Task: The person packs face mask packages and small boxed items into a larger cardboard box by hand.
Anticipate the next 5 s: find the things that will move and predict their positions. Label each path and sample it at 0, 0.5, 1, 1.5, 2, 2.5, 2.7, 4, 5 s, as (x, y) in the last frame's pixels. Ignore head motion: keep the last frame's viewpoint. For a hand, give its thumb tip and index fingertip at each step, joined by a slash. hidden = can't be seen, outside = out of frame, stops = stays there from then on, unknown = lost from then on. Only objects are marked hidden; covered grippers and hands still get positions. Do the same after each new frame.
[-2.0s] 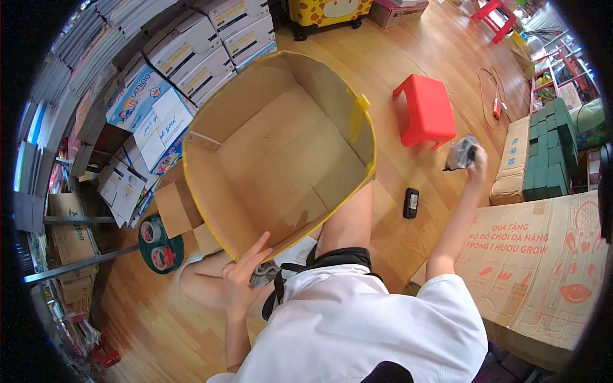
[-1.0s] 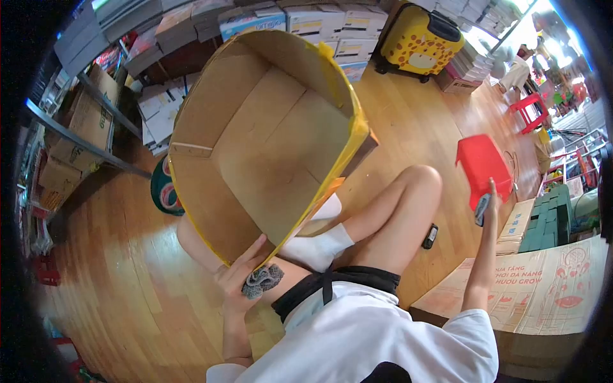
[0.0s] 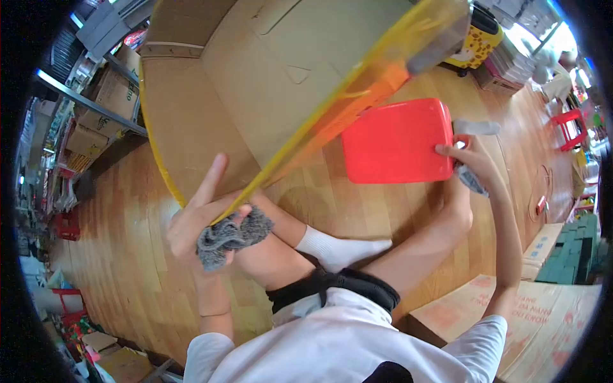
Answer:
large cardboard box with yellow taped rim: (273, 81) (311, 62) (399, 156) (394, 177) (393, 174) (391, 171) (392, 171) (402, 179) (402, 179)
red plastic stool: (397, 141) (393, 171) (375, 167) (351, 162) (321, 157) (321, 157) (321, 157) (321, 157) hidden
gray cloth: (233, 237) (263, 179) (338, 245) (350, 264) (348, 265) (346, 257) (342, 258) (452, 210) (438, 204)
gray HAB 94 mask pack: (470, 179) (455, 195) (470, 164) (489, 115) (366, 117) (350, 106) (354, 95) (365, 94) (365, 94)
gray HAB 94 mask pack: hidden hidden (288, 123) (288, 123) (288, 123) (288, 123) (288, 123) (296, 128) (259, 100)
left hand: (248, 209)/(233, 198) (280, 159)/(267, 153) (333, 235)/(350, 221) (336, 266)/(359, 239) (330, 270)/(362, 230) (329, 260)/(361, 218) (332, 261)/(358, 220) (296, 139)/(291, 120) (270, 95)/(260, 90)
right hand: (441, 146)/(445, 147) (433, 173)/(429, 174) (457, 168)/(452, 172) (504, 118)/(506, 96) (357, 103)/(353, 99) (352, 92)/(332, 62) (365, 82)/(349, 42) (468, 226)/(480, 209) (457, 205)/(453, 182)

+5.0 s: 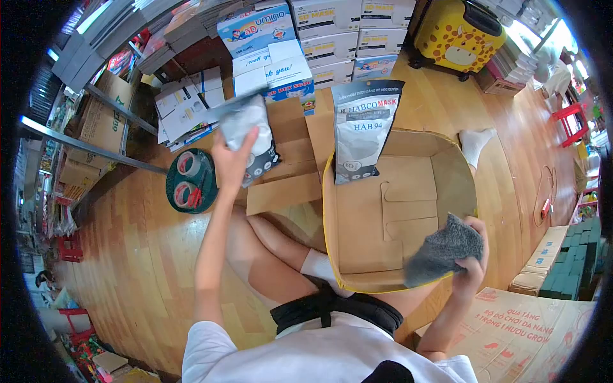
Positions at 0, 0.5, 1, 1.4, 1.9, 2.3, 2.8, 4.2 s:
gray cloth: (443, 251) (480, 208) (492, 168) (472, 148) (463, 132) (456, 128) (466, 136) (481, 213)
gray HAB 94 mask pack: (247, 134) (390, 196) (431, 145) (419, 136) stops
small printed cardboard box: (285, 158) (285, 158) (285, 158) (285, 158) (285, 158) (285, 158) (285, 158) (144, 204)
left hand: (258, 131)/(248, 124) (399, 220)/(391, 184) (385, 235)/(386, 199) (382, 233)/(382, 207) (387, 211)/(389, 185) (384, 222)/(386, 196) (391, 239)/(396, 216) (127, 269)/(128, 259)
right hand: (463, 254)/(461, 225) (450, 196)/(451, 156) (470, 141)/(469, 135) (451, 122)/(451, 116) (447, 109)/(455, 101) (445, 98)/(449, 92) (451, 115)/(453, 92) (507, 173)/(514, 141)

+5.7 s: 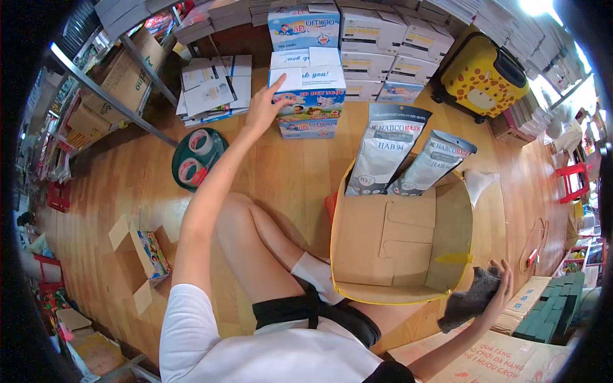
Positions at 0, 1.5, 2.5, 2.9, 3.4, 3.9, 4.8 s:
large cardboard box with yellow taped rim: (402, 233) (421, 198) (427, 192) stops
gray cloth: (471, 299) (419, 273) (404, 258) stops
small blue and white thank-you box: (306, 81) (306, 83) (307, 83) (299, 88) (293, 183) (311, 200) (306, 201)
left hand: (289, 99)/(285, 77) (361, 183)/(367, 189) (271, 84)/(266, 94) (263, 107)/(273, 110) (250, 199)/(259, 180) (291, 206)/(290, 164) (287, 198)/(299, 165)
right hand: (509, 271)/(502, 261) (450, 228)/(447, 223) (340, 264)/(352, 247) (317, 244)/(321, 228) (322, 229)/(345, 206) (329, 233)/(349, 210) (317, 235)/(321, 202)

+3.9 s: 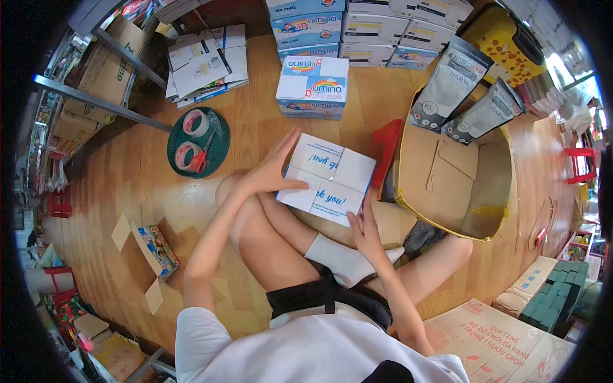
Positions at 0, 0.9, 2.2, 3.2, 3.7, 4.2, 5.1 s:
small blue and white thank-you box: (327, 179) (323, 184) (319, 175) (311, 181) (326, 180) stops
blue kids mask pack: hidden hidden (314, 159) (314, 159) (316, 160) (290, 157) (368, 211)
left hand: (304, 189)/(300, 140) (300, 180)/(311, 141) (270, 107)/(266, 110) (276, 169)/(266, 166) (282, 180)/(278, 164) (253, 155)/(252, 151) (354, 217)/(352, 177)
right hand: (348, 216)/(369, 189) (335, 219)/(340, 184) (337, 230)/(339, 215) (336, 201)/(347, 171) (341, 226)/(341, 209) (354, 236)/(356, 209) (359, 254)/(356, 230)

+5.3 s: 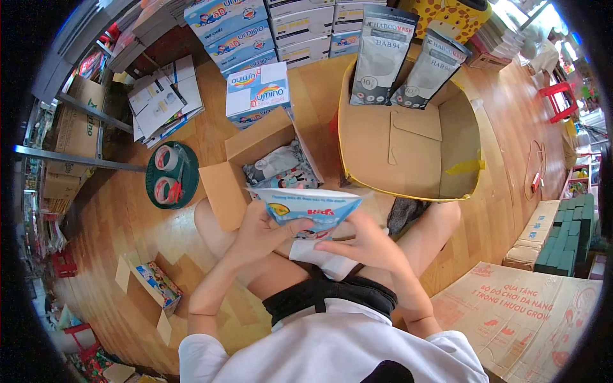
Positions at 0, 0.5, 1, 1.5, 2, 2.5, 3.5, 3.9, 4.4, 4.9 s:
blue kids mask pack: (310, 210) (373, 251) (374, 265) (317, 248) (392, 258) (420, 263) (465, 247) (454, 114) (417, 91) (415, 85)
blue kids mask pack: (290, 178) (290, 178) (290, 184) (283, 182) (225, 182) (390, 88) (384, 71) (373, 76) stops
left hand: (313, 226)/(313, 197) (341, 253)/(346, 221) (259, 213)/(255, 183) (259, 209)/(253, 175) (208, 184)/(202, 160) (401, 49)/(417, 36) (387, 117)/(405, 110) (369, 140)/(379, 112) (372, 143)/(376, 118) (388, 144)/(403, 124)
right hand: (319, 247)/(320, 205) (387, 258)/(380, 236) (380, 273)/(371, 254) (331, 248)/(318, 241) (423, 261)/(388, 247) (455, 272)/(423, 253) (493, 245)/(486, 233) (489, 106)/(483, 97) (439, 74)/(436, 64) (448, 84)/(470, 68)

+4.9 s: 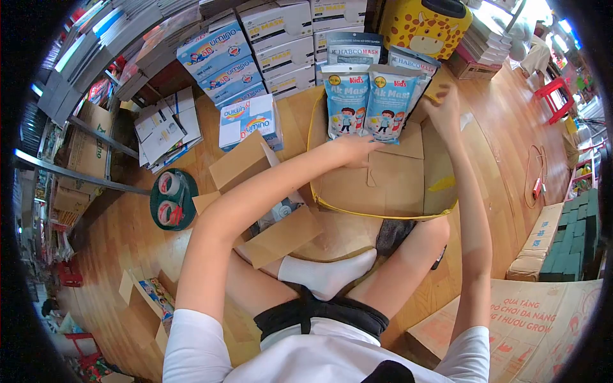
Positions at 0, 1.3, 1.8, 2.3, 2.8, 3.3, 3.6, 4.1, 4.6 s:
left hand: (365, 167)/(380, 145) (342, 160)/(345, 143) (343, 160)/(345, 144) (342, 159)/(345, 144) (335, 138)/(334, 125) (255, 216)/(255, 211) (254, 226)/(256, 221) (252, 229)/(254, 225) (257, 232)/(255, 226)
right hand: (421, 100)/(444, 80) (383, 126)/(397, 113) (383, 142)/(391, 130) (384, 141)/(391, 138) (397, 141)/(403, 141) (350, 239)/(344, 211) (285, 268)/(276, 249) (276, 250)/(271, 233) (277, 247)/(269, 227)

